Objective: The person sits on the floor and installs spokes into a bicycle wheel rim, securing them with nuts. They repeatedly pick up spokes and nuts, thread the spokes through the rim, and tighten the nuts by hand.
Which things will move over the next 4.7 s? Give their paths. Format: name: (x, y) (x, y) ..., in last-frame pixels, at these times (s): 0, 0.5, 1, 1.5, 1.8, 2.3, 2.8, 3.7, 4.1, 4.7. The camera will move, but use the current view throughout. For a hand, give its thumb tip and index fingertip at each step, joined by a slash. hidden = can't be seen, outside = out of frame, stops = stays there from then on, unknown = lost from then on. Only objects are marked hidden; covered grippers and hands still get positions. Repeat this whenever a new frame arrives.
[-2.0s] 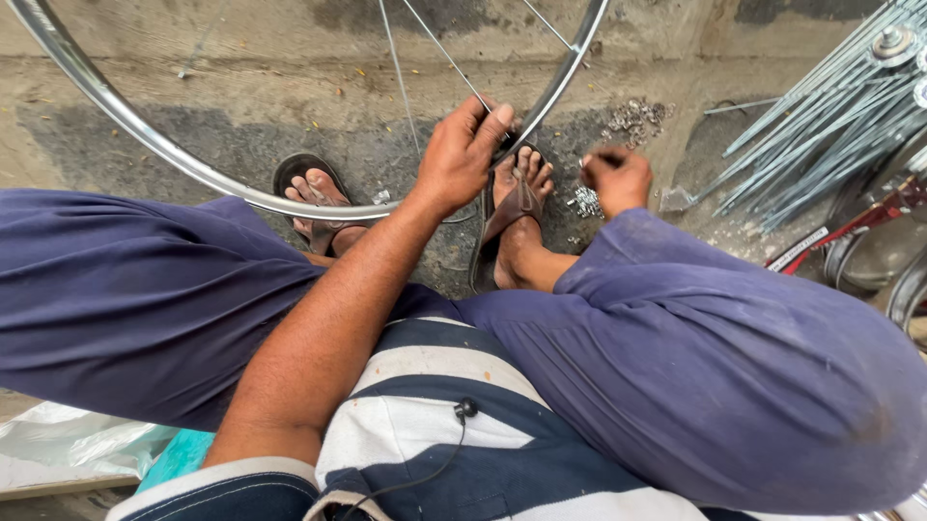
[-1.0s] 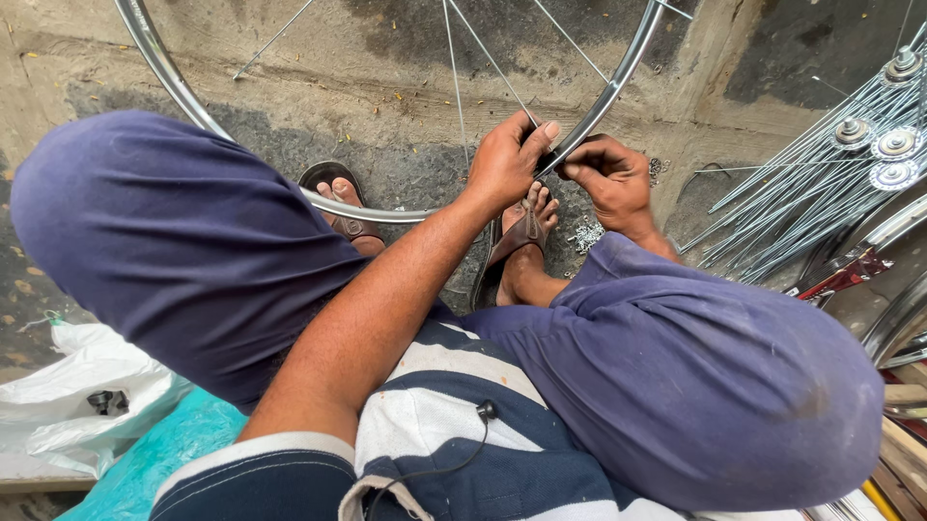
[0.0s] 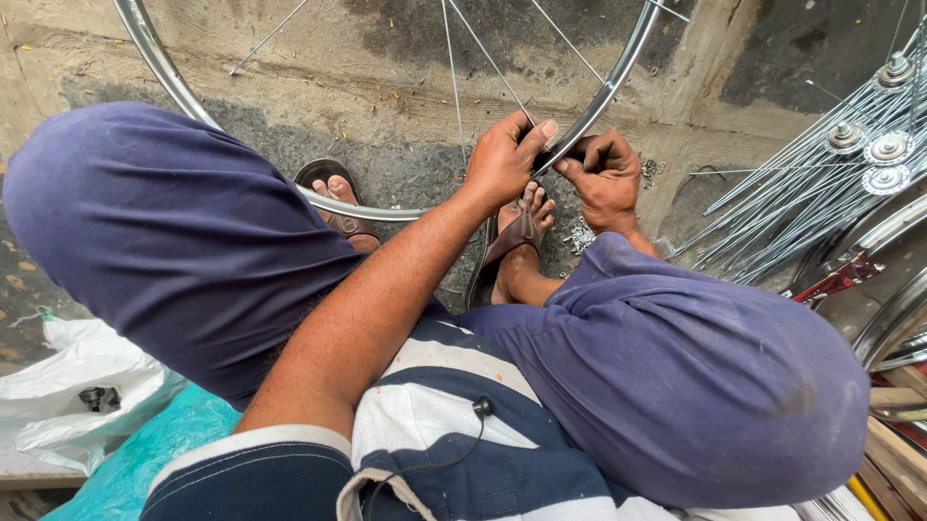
chrome bicycle wheel rim with hub: (388, 65) (392, 66) (363, 71) (367, 68) (380, 60) (383, 57) (384, 54) (368, 57) (368, 81) (354, 86)
thin steel spoke: (491, 64) (498, 70) (502, 72) (500, 74) (492, 66) (491, 67) (491, 63) (486, 68) (503, 85) (499, 92)
left hand: (553, 125)/(540, 143) (562, 139)/(551, 139) (557, 126)/(540, 134) (553, 136)/(546, 138) (555, 139)/(544, 140) (556, 146)/(551, 140) (561, 145)/(556, 145) (554, 138)/(541, 134) (549, 136)/(537, 136) (543, 147)/(534, 144)
right hand: (560, 161)/(588, 166) (560, 152)/(581, 144) (638, 200)/(646, 203) (610, 194)/(616, 188) (596, 179)/(600, 165) (566, 153)/(583, 140) (561, 157)/(565, 156) (609, 179)/(611, 177) (612, 206)/(615, 203) (600, 199)/(603, 189)

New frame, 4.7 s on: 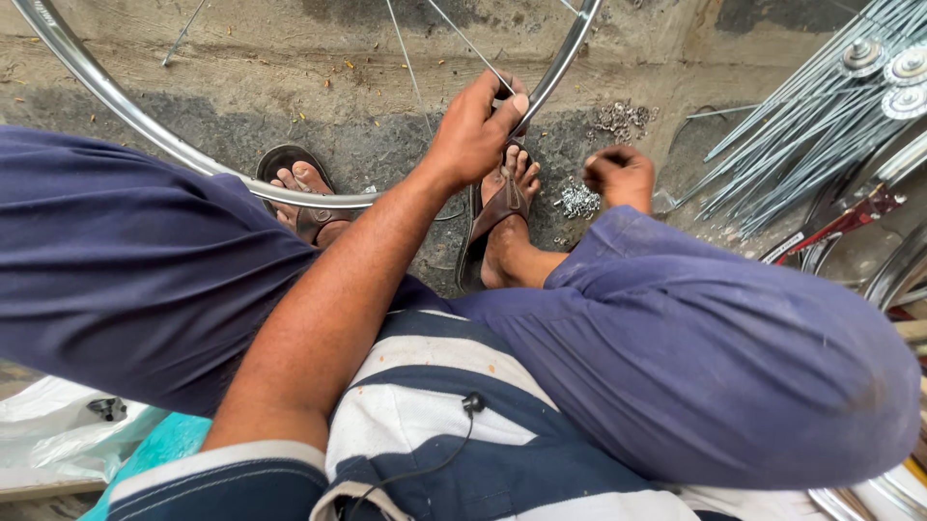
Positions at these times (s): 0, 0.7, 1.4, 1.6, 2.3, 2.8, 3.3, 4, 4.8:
chrome bicycle wheel rim with hub: (311, 58) outside outside outside outside outside outside (341, 16) outside
thin steel spoke: (471, 46) outside outside outside outside outside outside outside outside
small silver spoke nut: (589, 161) (575, 126) (555, 78) (552, 83) (540, 105) (532, 101) stops
left hand: (525, 102)/(517, 101) (534, 68)/(511, 76) (520, 86)/(511, 91) (525, 91)/(498, 91) (511, 60)/(500, 50) (514, 59)/(503, 54) (514, 59)/(505, 55) (527, 67)/(509, 41) (529, 62)/(502, 11)
right hand: (599, 156)/(601, 145) (912, 260)/outside (558, 74)/(565, 61) (569, 66)/(578, 53) (546, 100)/(553, 86) (534, 95)/(566, 90) (535, 95)/(568, 90) (532, 85)/(541, 75) (535, 86)/(546, 71)

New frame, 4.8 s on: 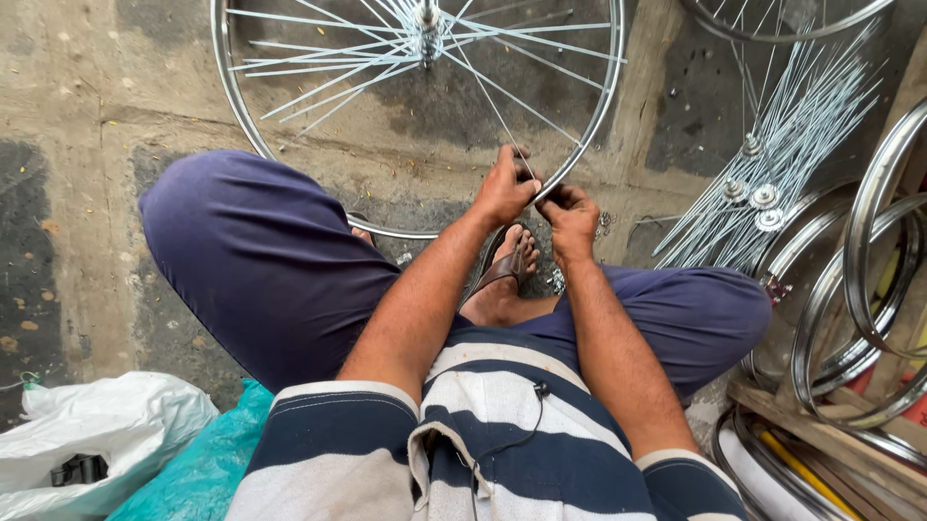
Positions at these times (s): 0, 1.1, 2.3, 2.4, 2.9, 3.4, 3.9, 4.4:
chrome bicycle wheel rim with hub: (419, 65) (416, 77) (417, 80) (419, 80) (418, 82) stops
left hand: (541, 180)/(525, 152) (529, 187)/(519, 162) (524, 213)/(533, 188) stops

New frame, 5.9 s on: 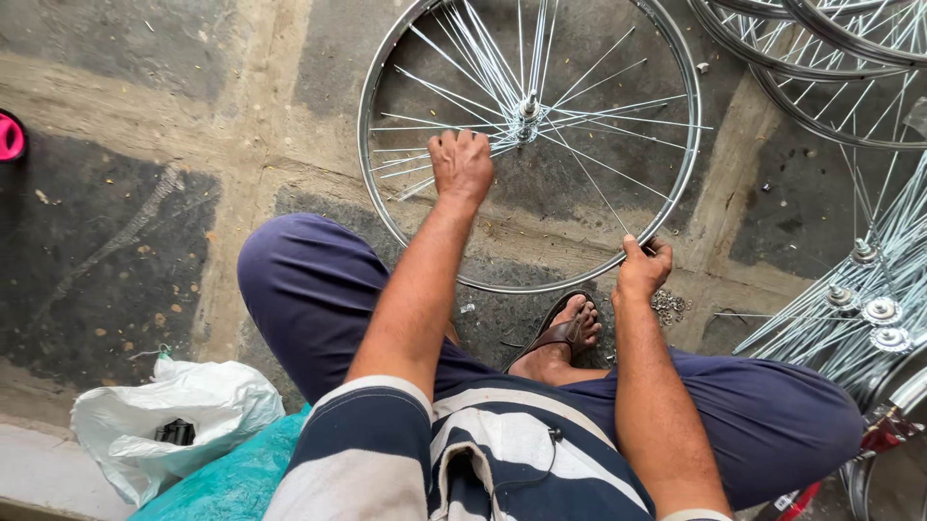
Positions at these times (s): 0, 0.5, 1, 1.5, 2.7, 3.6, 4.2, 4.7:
chrome bicycle wheel rim with hub: (529, 123) (527, 122) (517, 126) (514, 144) (518, 184) (522, 193) (504, 217) (506, 221)
thin steel spoke: (449, 164) (529, 210) (555, 204) stops
thin steel spoke: hidden hidden (437, 169) (495, 188) (573, 203) (564, 213) (575, 237) (575, 239)
left hand: (475, 146)/(478, 153) (542, 181)/(528, 180) (474, 110)/(474, 102) (490, 226)/(482, 223) (618, 273)/(612, 279) (611, 274)/(607, 281) (605, 270)/(600, 276) (609, 278)/(606, 277)
right hand: (628, 238)/(643, 240) (621, 232)/(639, 237) (622, 236)/(635, 238) (614, 228)/(627, 231) (682, 331)/(698, 305) (690, 316)/(694, 310) (657, 350)/(659, 342) (637, 342)/(639, 340)

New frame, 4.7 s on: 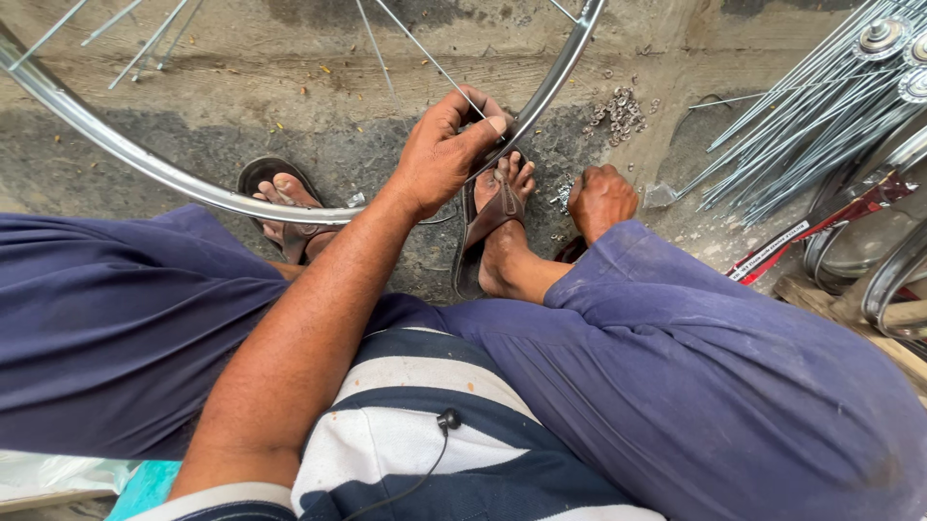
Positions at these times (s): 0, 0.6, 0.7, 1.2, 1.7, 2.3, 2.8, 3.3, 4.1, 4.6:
chrome bicycle wheel rim with hub: (297, 65) outside outside outside outside outside outside outside outside outside
thin steel spoke: (432, 59) outside outside outside outside outside outside outside outside outside
small silver spoke nut: hidden (919, 82) (918, 69) (537, 29) (557, 56) (554, 71) (553, 82) (558, 79) (559, 75) hidden
left hand: (499, 120)/(498, 113) (497, 80)/(492, 65) (494, 66)/(491, 52) (532, 36)/(540, 23) (546, 43)/(547, 32) (527, 52)/(544, 48) (547, 24)/(526, 38) (549, 9)/(529, 28) (547, 26)/(537, 38) (557, 52)/(545, 53)
right hand: (578, 157)/(581, 153) outside/(922, 82) outside/(921, 52) (552, 15)/(544, 19) (567, 39)/(566, 42) (547, 59)/(563, 43) (557, 84)/(576, 67) (558, 74)/(595, 59) (561, 69)/(585, 55) (886, 194)/outside

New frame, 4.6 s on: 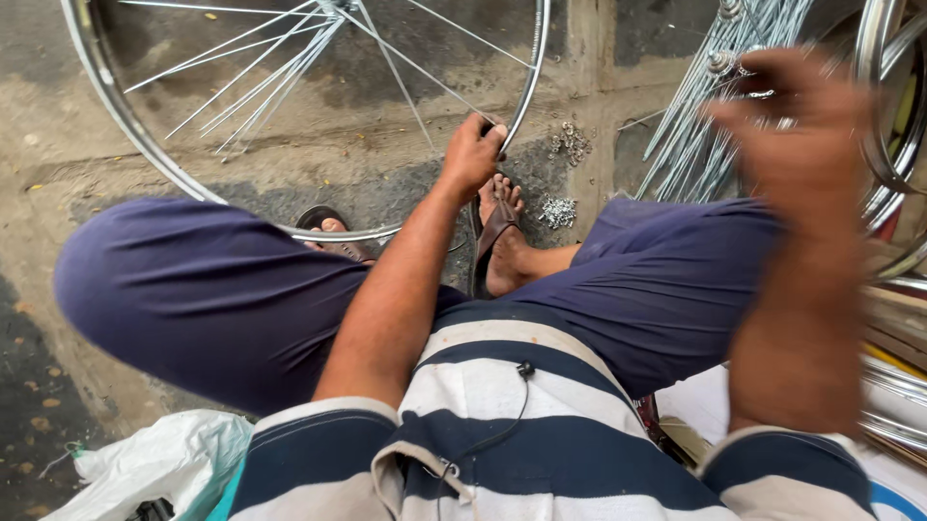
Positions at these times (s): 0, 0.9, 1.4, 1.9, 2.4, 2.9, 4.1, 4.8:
chrome bicycle wheel rim with hub: (311, 69) (364, 75) (362, 109) (355, 129) (348, 132) (349, 93) (397, 12) (397, 11)
thin steel spoke: (417, 68) (432, 88) (450, 101) (452, 112) (446, 115) (463, 80) (482, 42) (481, 42)
left hand: (506, 128)/(499, 133) (518, 146)/(509, 152) (514, 144)/(507, 144) (506, 136)/(490, 144) (505, 145)/(490, 153) (523, 113)/(510, 134) (561, 100)/(559, 94) (564, 108)/(568, 99)
right hand: (704, 125)/(730, 88) (596, 132)/(595, 124) (600, 158)/(601, 153) (565, 213)/(561, 208) (545, 215)/(544, 208) (625, 176)/(626, 169) (561, 114)/(560, 106) (569, 111)/(575, 102)

